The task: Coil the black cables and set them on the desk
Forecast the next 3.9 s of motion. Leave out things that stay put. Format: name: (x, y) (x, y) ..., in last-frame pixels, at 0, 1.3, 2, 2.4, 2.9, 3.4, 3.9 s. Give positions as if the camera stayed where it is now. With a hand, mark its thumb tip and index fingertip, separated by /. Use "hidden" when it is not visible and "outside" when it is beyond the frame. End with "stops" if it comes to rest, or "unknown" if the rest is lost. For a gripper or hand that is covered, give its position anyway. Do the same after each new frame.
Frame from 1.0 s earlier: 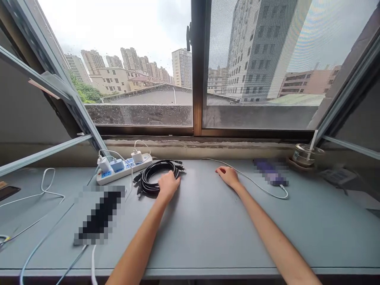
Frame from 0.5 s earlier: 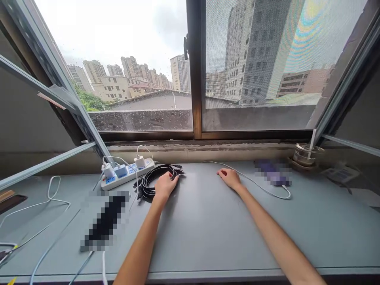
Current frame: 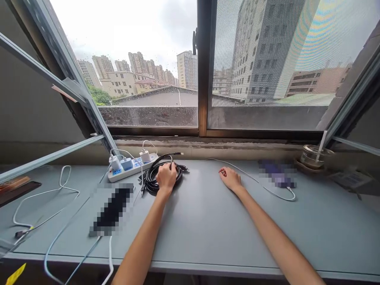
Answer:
black HDMI cable: (161, 170) hidden (211, 182) (200, 170) (189, 142) (203, 124) (210, 140)
right hand: (219, 173)/(221, 173) (219, 171)/(220, 172) (219, 171)/(220, 172) (217, 158)/(210, 173) (230, 120)/(219, 116) (291, 112)/(271, 110) (345, 121)/(337, 105)

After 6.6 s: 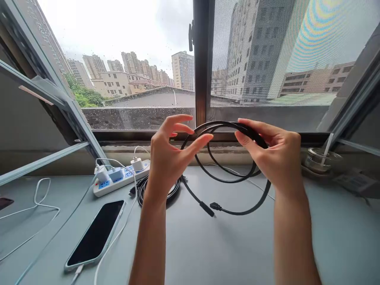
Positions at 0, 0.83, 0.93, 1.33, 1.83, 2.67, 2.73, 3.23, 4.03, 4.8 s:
black HDMI cable: (229, 158) (212, 135) (226, 132) (256, 141) (222, 130) (212, 144) (213, 144) (208, 148) (212, 142) (199, 136)
left hand: (213, 135)/(198, 122) (190, 129)/(179, 156) (196, 128)/(192, 155) (231, 150)/(224, 182) (211, 131)/(219, 137) (211, 139)/(207, 144) (216, 142)/(207, 148) (194, 126)/(186, 150) (207, 124)/(181, 150) (192, 122)/(165, 148)
right hand: (235, 134)/(237, 122) (221, 134)/(218, 128) (237, 124)/(227, 122) (248, 130)/(246, 120) (237, 149)/(235, 138) (214, 139)/(230, 122) (213, 140)/(229, 121) (207, 144)/(216, 131) (220, 131)/(241, 111) (207, 150)/(210, 153)

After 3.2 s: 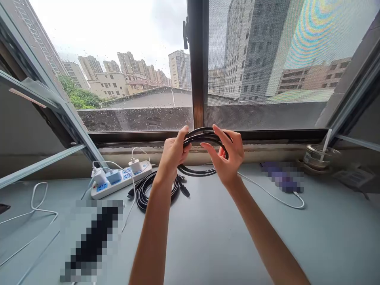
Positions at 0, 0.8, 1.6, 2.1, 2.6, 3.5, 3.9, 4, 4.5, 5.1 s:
black HDMI cable: hidden hidden (194, 137) hidden (211, 162) (210, 186) (211, 181) (210, 181) (210, 178) (207, 178)
left hand: (190, 126)/(182, 151) (202, 123)/(177, 151) (187, 122)/(160, 150) (205, 124)/(190, 152) unknown
right hand: (204, 144)/(212, 130) (217, 130)/(237, 109) (203, 150)/(207, 153) (224, 139)/(247, 159) (201, 163)/(203, 166) (207, 169)/(208, 168) (208, 169)/(209, 165) (208, 167)/(209, 164) (221, 159)/(218, 162) (234, 154)/(230, 154)

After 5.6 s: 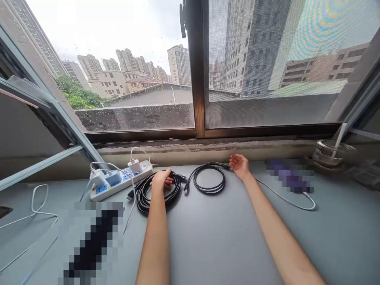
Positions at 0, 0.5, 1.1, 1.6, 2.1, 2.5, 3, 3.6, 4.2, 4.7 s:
black HDMI cable: (158, 189) (159, 179) (175, 141) (204, 147) (200, 143) (198, 132) (197, 129) (225, 136) (238, 131) (265, 122)
left hand: (173, 164)/(171, 176) (160, 154)/(166, 165) (168, 131)/(173, 130) (219, 132)/(214, 150) (164, 122)/(173, 125) (130, 126)/(138, 124) (155, 116)/(166, 119) (185, 147)/(196, 143) (192, 164)/(216, 140) (205, 132)/(203, 109)
right hand: (237, 152)/(232, 153) (236, 152)/(231, 153) (234, 151)/(230, 154) (214, 127)/(210, 147) (244, 117)/(231, 127) (270, 129)/(264, 124) (226, 124)/(216, 134) (250, 117)/(241, 114) (239, 117)/(233, 117) (261, 106)/(245, 119)

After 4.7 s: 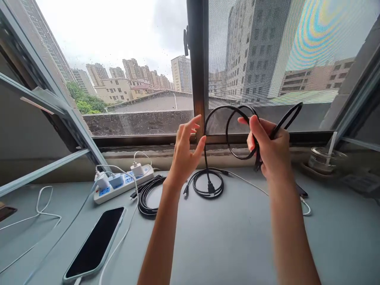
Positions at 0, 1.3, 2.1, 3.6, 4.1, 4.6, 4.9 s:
black HDMI cable: (243, 133) (232, 166) (212, 159) (226, 164) (202, 142) (218, 149) (237, 150)
left hand: (204, 138)/(203, 118) (202, 152)/(200, 140) (195, 134)/(194, 134) (232, 149)/(230, 164) (187, 131)/(186, 133) (182, 124)/(192, 149) (203, 119)/(188, 160)
right hand: (250, 117)/(239, 128) (322, 116)/(308, 122) (216, 145)/(209, 132) (222, 173)/(237, 142) (214, 138)/(224, 115) (235, 136)/(234, 120) (259, 130)/(255, 124)

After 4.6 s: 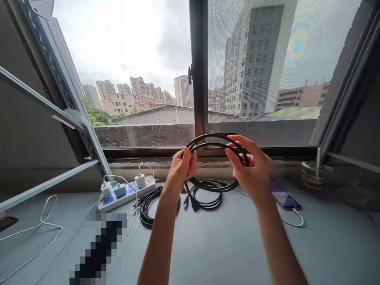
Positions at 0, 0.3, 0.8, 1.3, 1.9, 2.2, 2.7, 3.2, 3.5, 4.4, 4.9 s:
black HDMI cable: (215, 162) (236, 162) (213, 160) (209, 161) (235, 156) (230, 165) (210, 184) (209, 191) (210, 195) stops
black HDMI cable: (157, 207) (157, 207) (157, 207) (157, 207) (157, 207) (157, 207) (157, 207) (157, 207) (157, 207) (161, 206) (166, 196)
left hand: (189, 143)/(195, 161) (203, 140)/(192, 170) (205, 146)/(183, 171) (182, 147)/(171, 173) (191, 140)/(185, 166) (206, 144)/(196, 163) (197, 182)/(195, 182) (201, 187)/(196, 185) (188, 184)/(183, 186) (182, 185)/(177, 195) (166, 170)/(168, 180)
right hand: (227, 152)/(226, 140) (243, 148)/(241, 144) (222, 152)/(227, 135) (222, 158)/(228, 161) (226, 152)/(224, 178) (218, 160)/(219, 139) (211, 173)/(210, 168) (213, 181)/(213, 178) (214, 179)/(215, 178) (240, 152)/(237, 150) (238, 155)/(236, 153)

